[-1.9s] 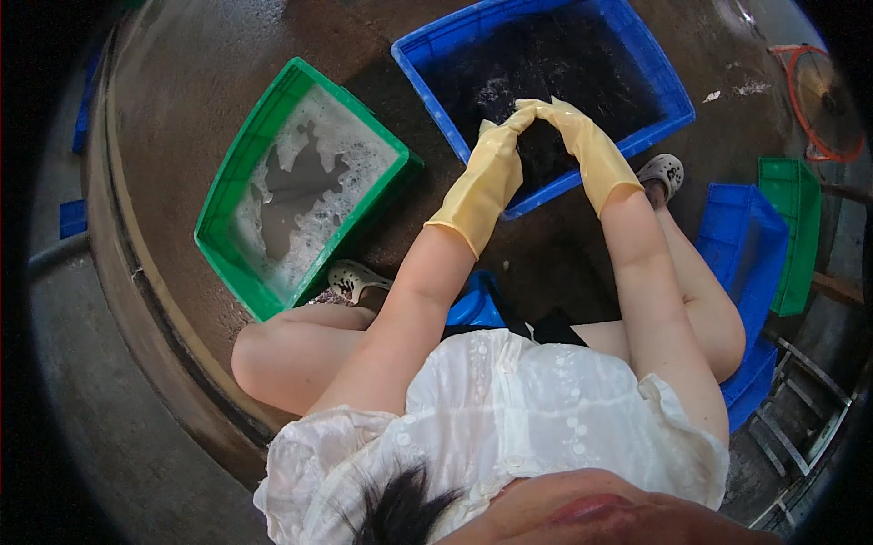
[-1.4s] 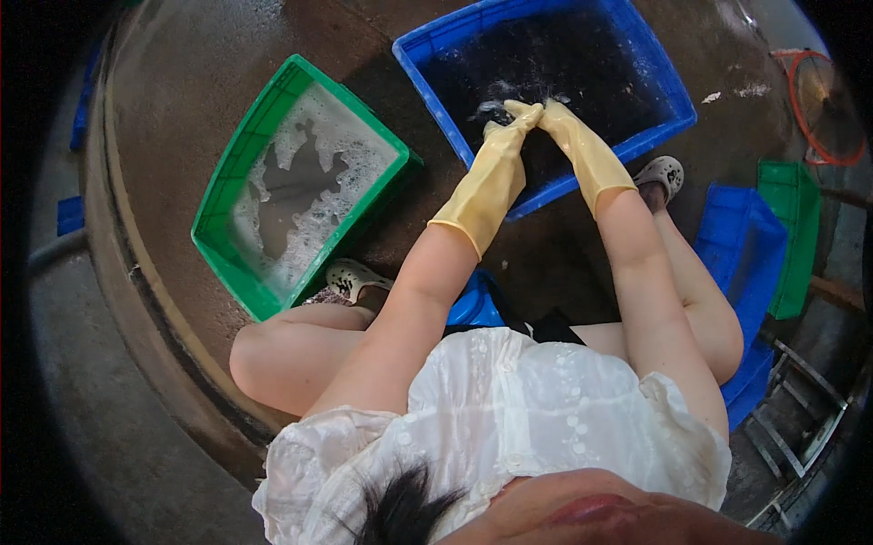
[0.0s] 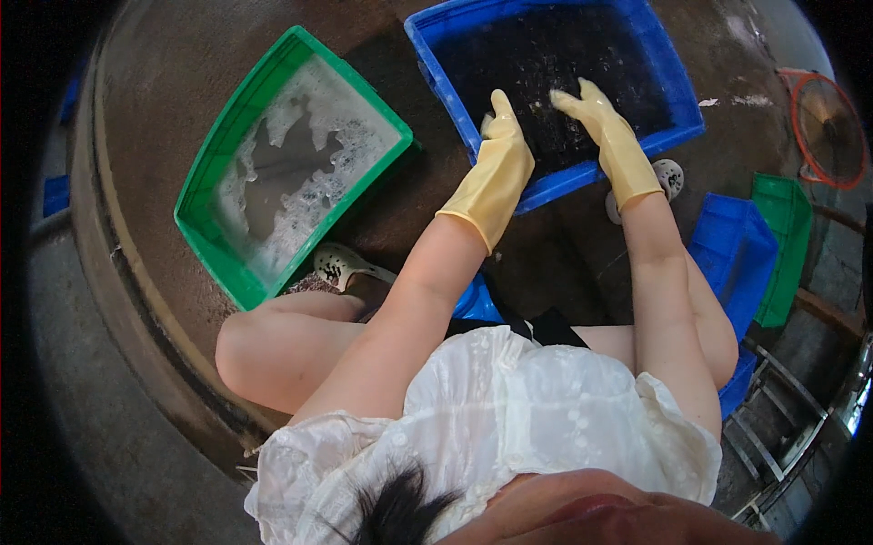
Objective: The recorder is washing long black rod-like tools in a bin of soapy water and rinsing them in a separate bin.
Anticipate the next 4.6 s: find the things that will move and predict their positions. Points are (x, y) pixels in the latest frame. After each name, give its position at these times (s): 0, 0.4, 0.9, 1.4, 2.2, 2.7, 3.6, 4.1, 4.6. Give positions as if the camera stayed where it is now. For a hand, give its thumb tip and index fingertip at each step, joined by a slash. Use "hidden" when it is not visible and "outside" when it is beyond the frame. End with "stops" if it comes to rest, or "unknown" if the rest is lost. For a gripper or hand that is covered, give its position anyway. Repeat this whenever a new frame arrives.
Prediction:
bundle of black rods: (543, 109) (542, 107) (544, 112) (557, 107) (566, 109) (584, 156) (311, 138) (297, 171) (297, 171)
left hand: (495, 91)/(509, 102) (488, 90)/(539, 96) (505, 93)/(505, 113) (508, 138)/(511, 124) (541, 104)/(569, 99) (591, 227)/(599, 210) (333, 163)/(320, 149) (491, 110)/(451, 70) (483, 111)/(457, 68)
right hand: (551, 99)/(574, 82) (558, 85)/(579, 80) (571, 69)/(570, 63) (528, 99)/(561, 95) (562, 99)/(546, 80) (591, 184)/(589, 170) (351, 132)/(365, 100) (566, 57)/(603, 28) (549, 21)/(556, 19)

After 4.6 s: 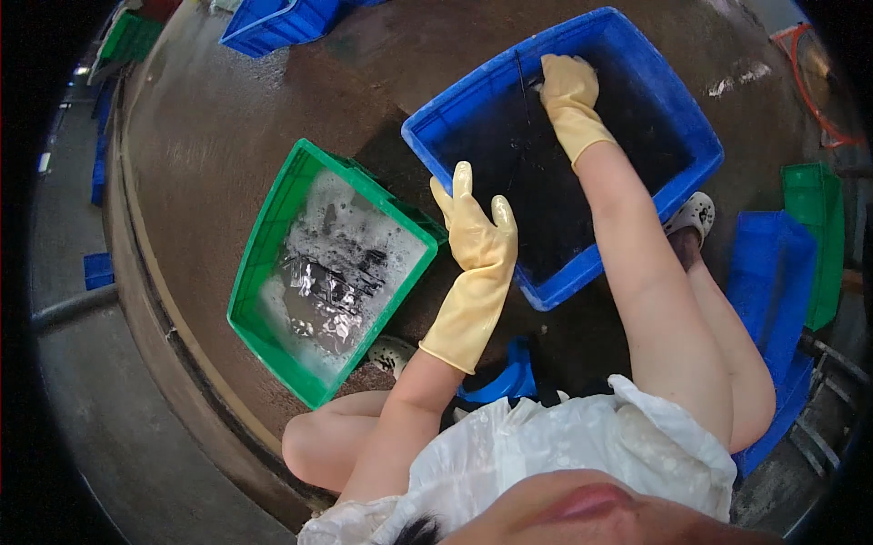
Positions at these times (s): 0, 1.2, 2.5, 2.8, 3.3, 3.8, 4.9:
single black rod: hidden hidden hidden hidden hidden (592, 198) (562, 86)
left hand: (497, 201)/(461, 165) (504, 195)/(467, 157) (543, 191)/(489, 188) (543, 180)/(497, 186) (529, 173)/(492, 183) stops
right hand: (544, 74)/(550, 69) (560, 145)/(588, 104) (549, 153)/(577, 141) (567, 225)/(591, 200) (595, 232)/(604, 219) (638, 250)/(601, 224) outside/(574, 4)

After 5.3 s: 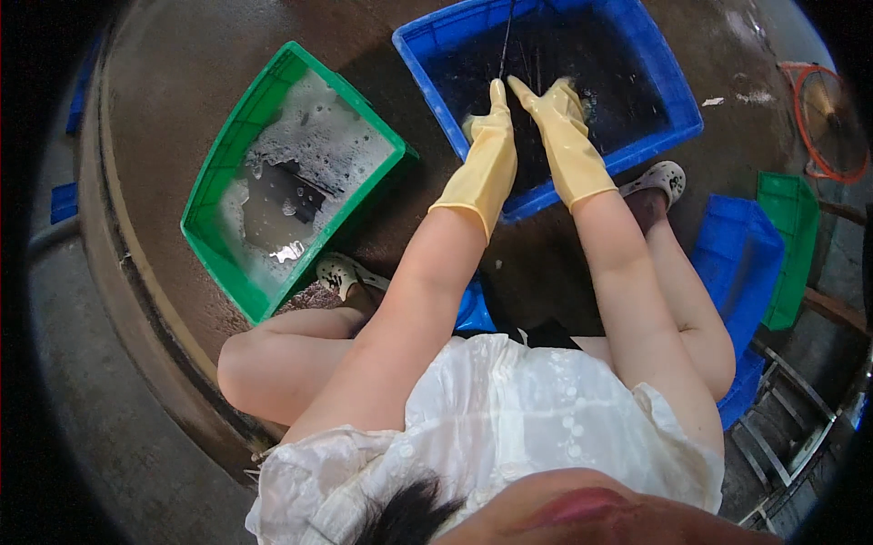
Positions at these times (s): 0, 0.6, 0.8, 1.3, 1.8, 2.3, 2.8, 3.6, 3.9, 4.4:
bundle of black rods: (522, 104) (538, 93) (547, 100) (528, 101) hidden hidden hidden (563, 106) (534, 111) (562, 125)
single black rod: hidden hidden hidden hidden (655, 10) (551, 74) hidden hidden hidden hidden
left hand: (533, 90)/(514, 129) (520, 131)/(490, 121) (530, 104)/(490, 108) (515, 89)/(484, 83) (509, 108)/(512, 113) (527, 118)/(525, 130) (524, 118)/(491, 118) (581, 115)/(553, 128) (553, 120)/(514, 135) (555, 136)/(533, 143)
right hand: (542, 91)/(596, 96) (548, 98)/(576, 87) (555, 102)/(573, 89) (537, 49)/(559, 31) outside (550, 10)/(553, 20) outside (558, 104)/(572, 102) (557, 157)/(588, 150) (649, 221)/(627, 185)

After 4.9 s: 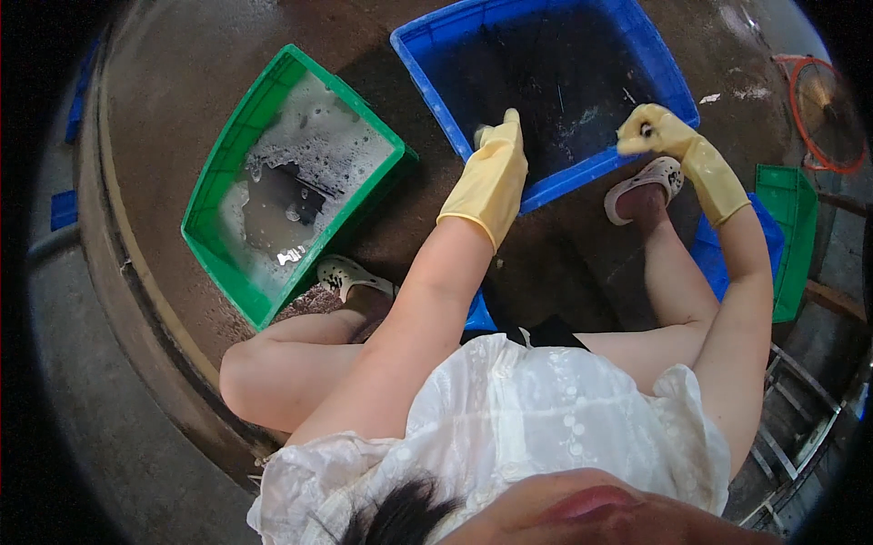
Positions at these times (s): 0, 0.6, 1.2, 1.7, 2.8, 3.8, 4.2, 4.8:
bundle of black rods: (513, 109) (490, 108) (448, 109) (444, 97) (453, 137) (238, 248) (221, 258) (235, 238)
single black rod: (644, 131) outside hidden hidden hidden hidden hidden hidden
left hand: (515, 125)/(485, 136) (411, 145)/(388, 144) (442, 92)/(424, 133) (459, 85)/(472, 91) (514, 143)/(498, 126) (263, 264)/(254, 262) (222, 209)/(212, 207) (267, 229)/(262, 209)
right hand: (623, 151)/(627, 138) outside (425, 83)/(477, 69) (464, 74)/(445, 69) (484, 103)/(497, 79) (259, 174)/(268, 154) (314, 226)/(332, 215) (295, 243)/(295, 232)

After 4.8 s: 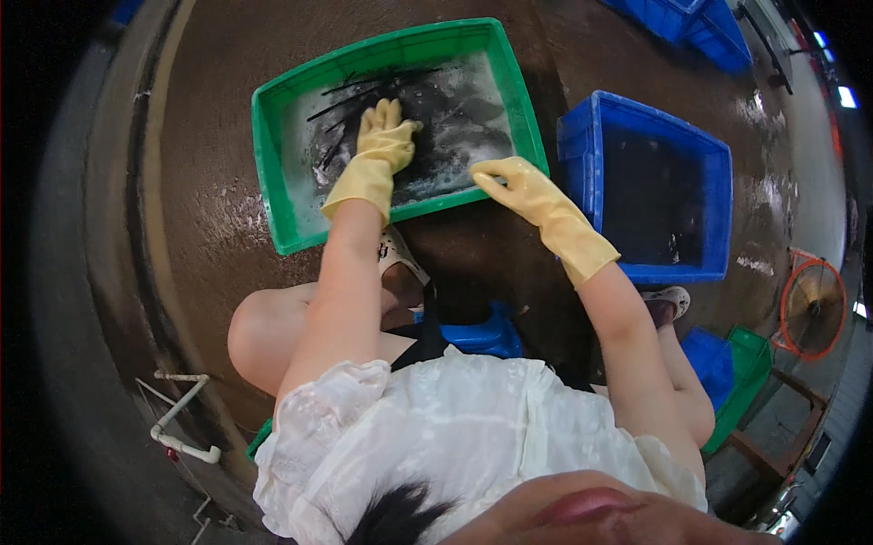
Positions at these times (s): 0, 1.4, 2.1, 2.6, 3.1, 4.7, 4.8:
bundle of black rods: (391, 120) (431, 158) stops
bundle of black rods: hidden hidden hidden hidden (613, 218) (600, 182) (609, 187)
single black rod: hidden hidden (602, 202) (645, 231) hidden hidden hidden
left hand: (407, 142)/(416, 125) (624, 208)/(628, 199) (614, 192)/(617, 183) (608, 190)/(611, 182) (586, 215)/(593, 188) (617, 181)/(619, 192) (621, 183)/(624, 193)
right hand: (478, 180)/(474, 173) (637, 137)/(630, 127) (642, 217)/(635, 224) (641, 243)/(651, 245) (607, 193)/(628, 204) (597, 178)/(588, 172) (606, 176)/(596, 170)

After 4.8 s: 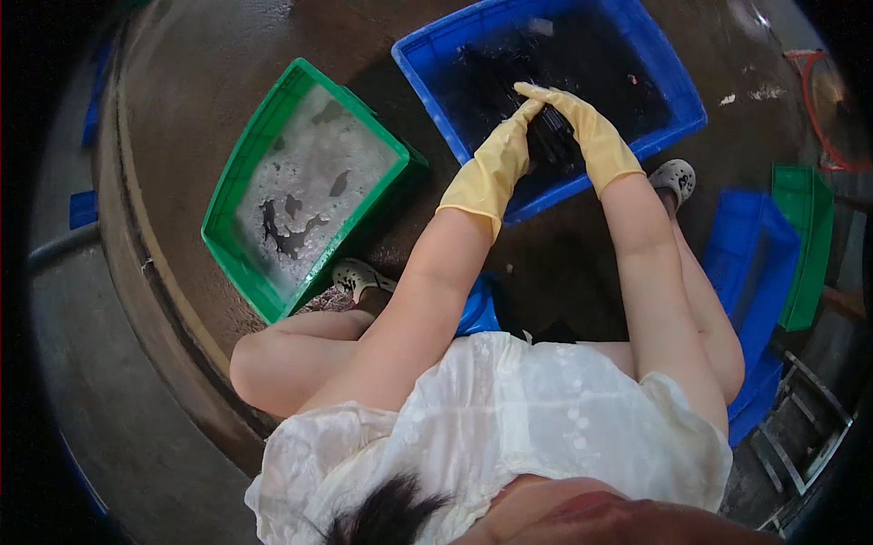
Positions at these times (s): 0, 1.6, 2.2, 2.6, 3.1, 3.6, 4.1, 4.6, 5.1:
bundle of black rods: (529, 109) (369, 164) (329, 173) stops
bundle of black rods: hidden hidden hidden hidden hidden (548, 125) (552, 129) (550, 114) (588, 130)
left hand: (534, 98)/(549, 104) (392, 174)/(414, 159) (347, 144)/(318, 139) (564, 161)/(530, 145) (558, 110)/(564, 125) (533, 118)/(487, 127) (534, 108)/(532, 130) (558, 106)/(552, 111) (592, 113)/(581, 133)
right hand: (528, 97)/(521, 96) (372, 176)/(367, 166) (441, 110)/(441, 103) (569, 105)/(608, 106) (540, 114)/(562, 100) (550, 126)/(572, 131) (541, 118)/(577, 114) (554, 96)/(557, 104) (586, 117)/(603, 121)

